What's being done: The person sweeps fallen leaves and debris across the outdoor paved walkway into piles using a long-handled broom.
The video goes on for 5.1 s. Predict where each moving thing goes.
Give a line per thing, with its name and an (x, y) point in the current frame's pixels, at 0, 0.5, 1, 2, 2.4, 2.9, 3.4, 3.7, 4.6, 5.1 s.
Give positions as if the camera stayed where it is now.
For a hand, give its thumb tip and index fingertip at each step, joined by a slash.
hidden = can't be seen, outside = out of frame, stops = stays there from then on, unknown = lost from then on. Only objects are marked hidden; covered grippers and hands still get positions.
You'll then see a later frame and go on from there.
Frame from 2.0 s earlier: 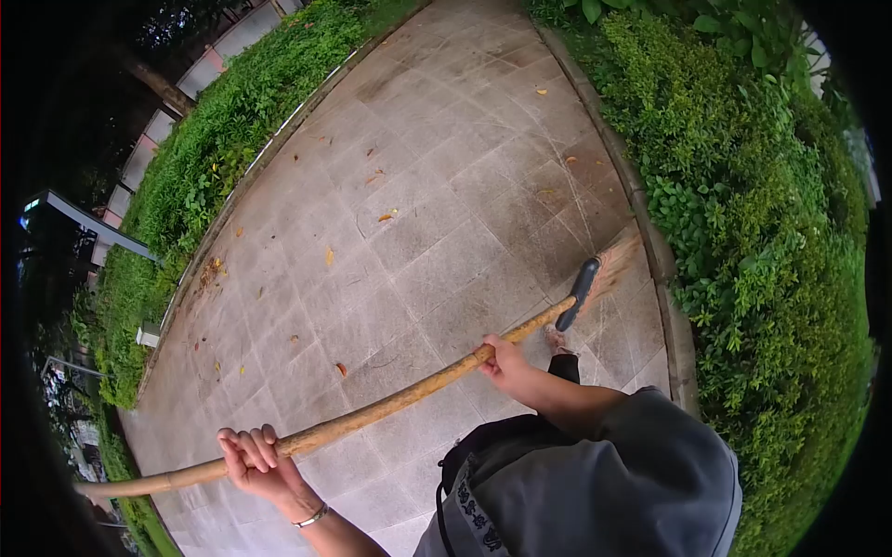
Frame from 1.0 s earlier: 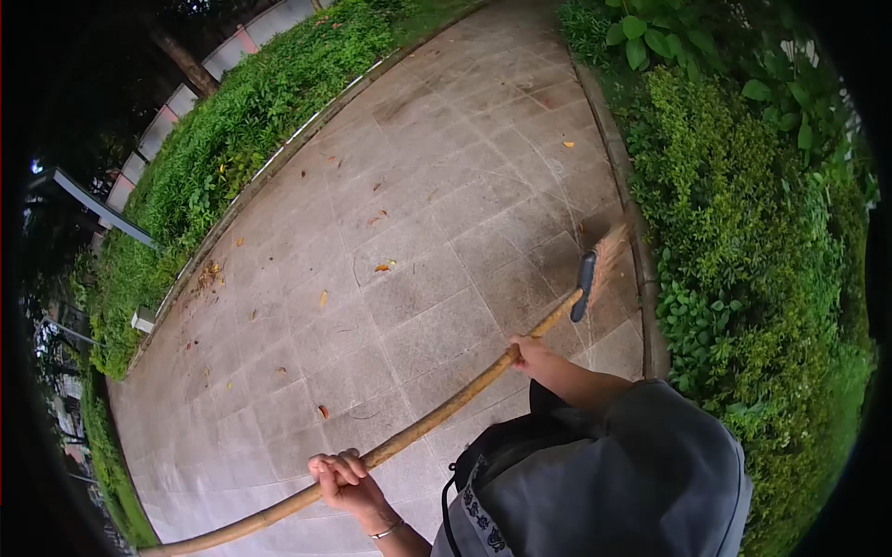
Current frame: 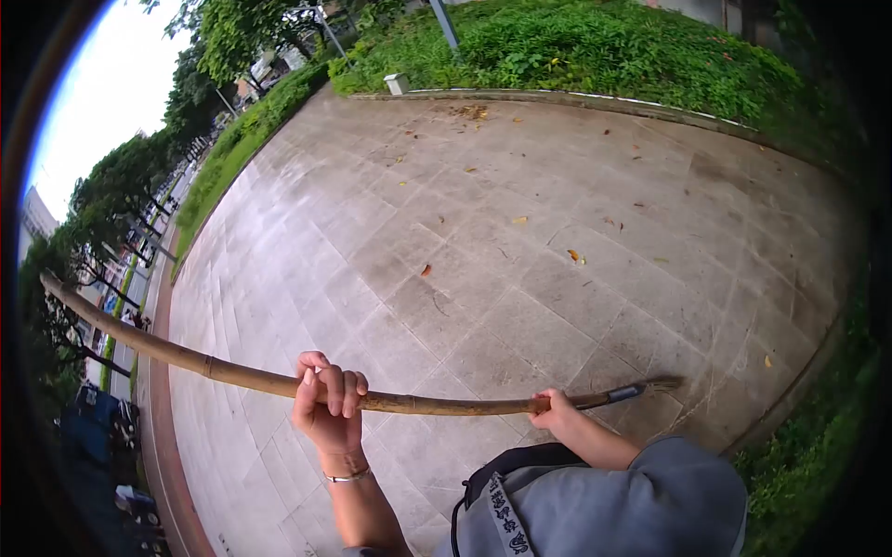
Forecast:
long bamboo-handled broom: (453, 408) outside (435, 551) (430, 485) (437, 394) (390, 378) (376, 290) (450, 238) (360, 208) (368, 217)
right hand: (543, 389)/(543, 392) (447, 503)/(437, 485) (474, 524)/(470, 516) (439, 445)/(433, 447) (534, 353)/(528, 352) (437, 352)/(429, 355) (421, 311)/(414, 314) (526, 239)/(521, 241) (385, 235)/(382, 236) (470, 196)/(466, 197)

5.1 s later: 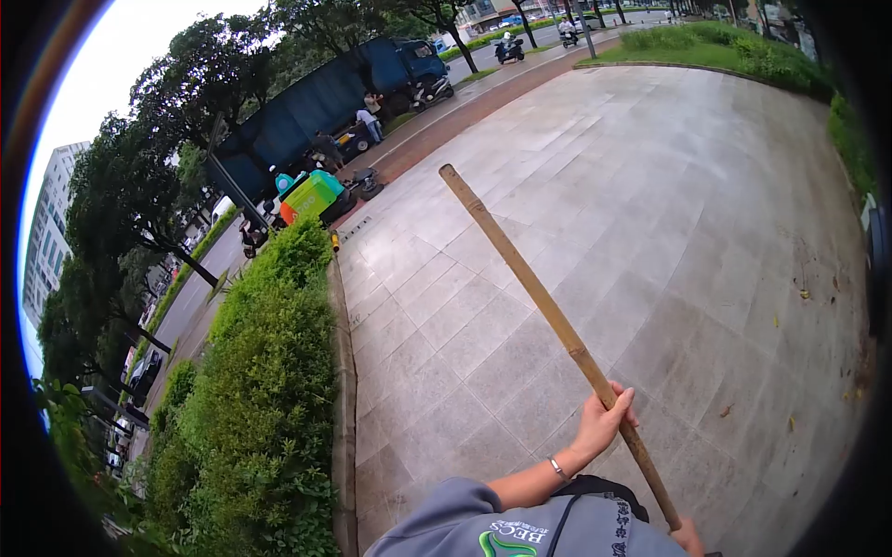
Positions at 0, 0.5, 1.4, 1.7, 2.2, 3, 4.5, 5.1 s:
long bamboo-handled broom: (613, 411) (595, 426) (772, 448) (791, 399) (771, 328) (756, 249) (747, 149) (797, 176)
left hand: (625, 390)/(618, 393) (466, 388)/(471, 391) (809, 360)/(802, 364) (780, 286)/(776, 295) (833, 289)/(826, 298) (758, 180)/(755, 184) (713, 79)/(718, 84) (777, 106)/(779, 110)
right hand: (663, 532)/(667, 523) (678, 421)/(678, 413) (751, 546)/(753, 538) (788, 449)/(787, 443) (750, 312)/(750, 308) (799, 313)/(799, 308) (755, 193)/(753, 190) (812, 240)/(809, 239)

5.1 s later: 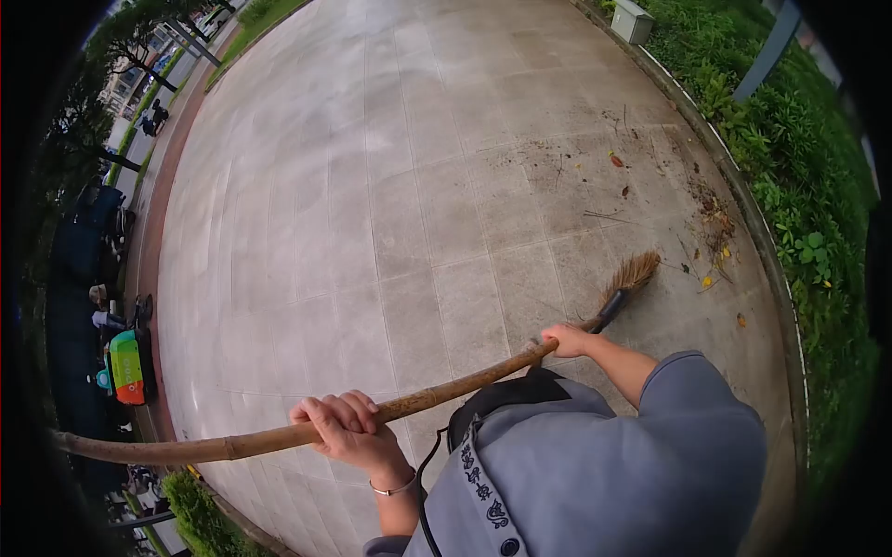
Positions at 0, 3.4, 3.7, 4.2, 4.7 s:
long bamboo-handled broom: (467, 384) hidden (534, 28) (592, 14) (641, 8)

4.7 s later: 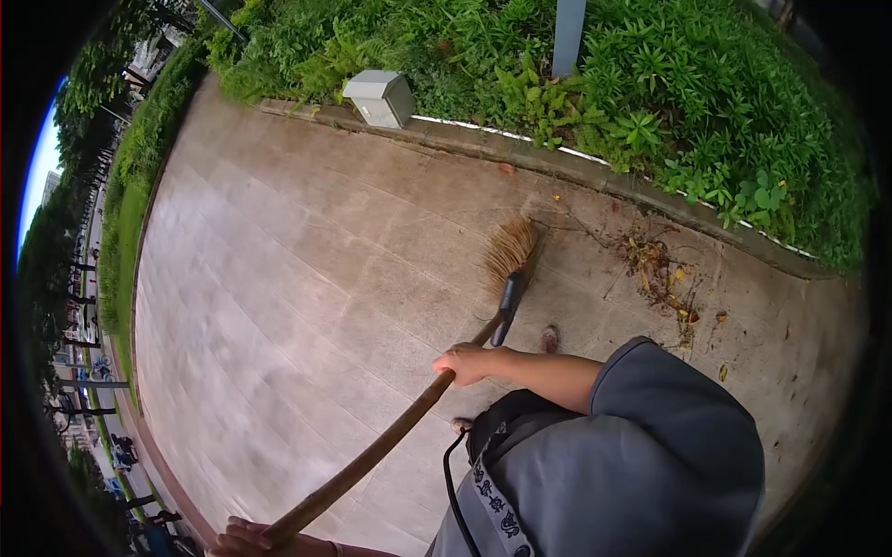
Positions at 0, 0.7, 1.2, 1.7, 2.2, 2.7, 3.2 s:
long bamboo-handled broom: (411, 414) (456, 314) (345, 211) (547, 245) (418, 330) (330, 484) (435, 424)
left hand: (212, 553)/(229, 550) (212, 412)/(237, 422) (145, 361)/(156, 364) (478, 185)/(475, 195) (281, 338)/(282, 342) outside (441, 493)/(425, 493)
right hand: (457, 377)/(452, 375) (529, 284)/(524, 281) (365, 230)/(363, 225) (632, 257)/(630, 253) (569, 280)/(570, 276) (364, 354)/(360, 350) (603, 347)/(601, 339)

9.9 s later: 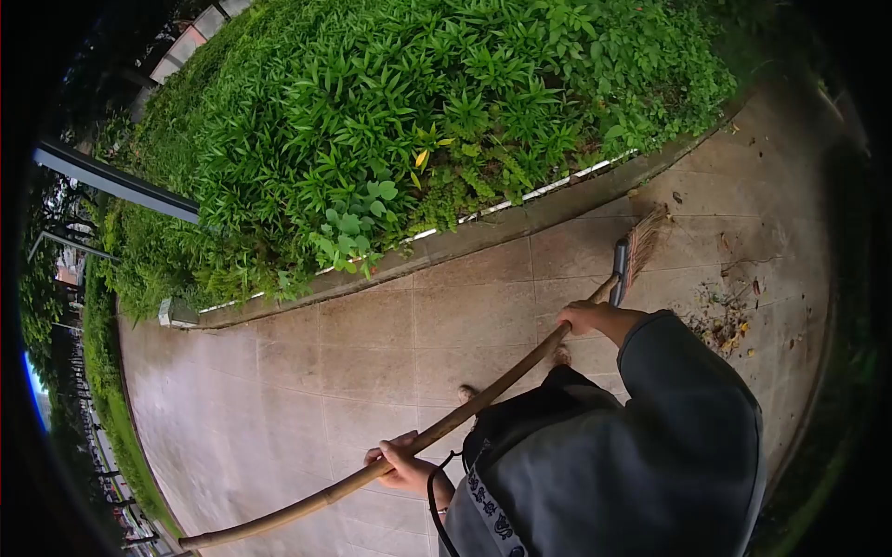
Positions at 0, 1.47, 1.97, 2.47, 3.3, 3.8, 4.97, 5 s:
long bamboo-handled broom: (495, 389) hidden hidden hidden (799, 167) (790, 160) (767, 71) (762, 65)

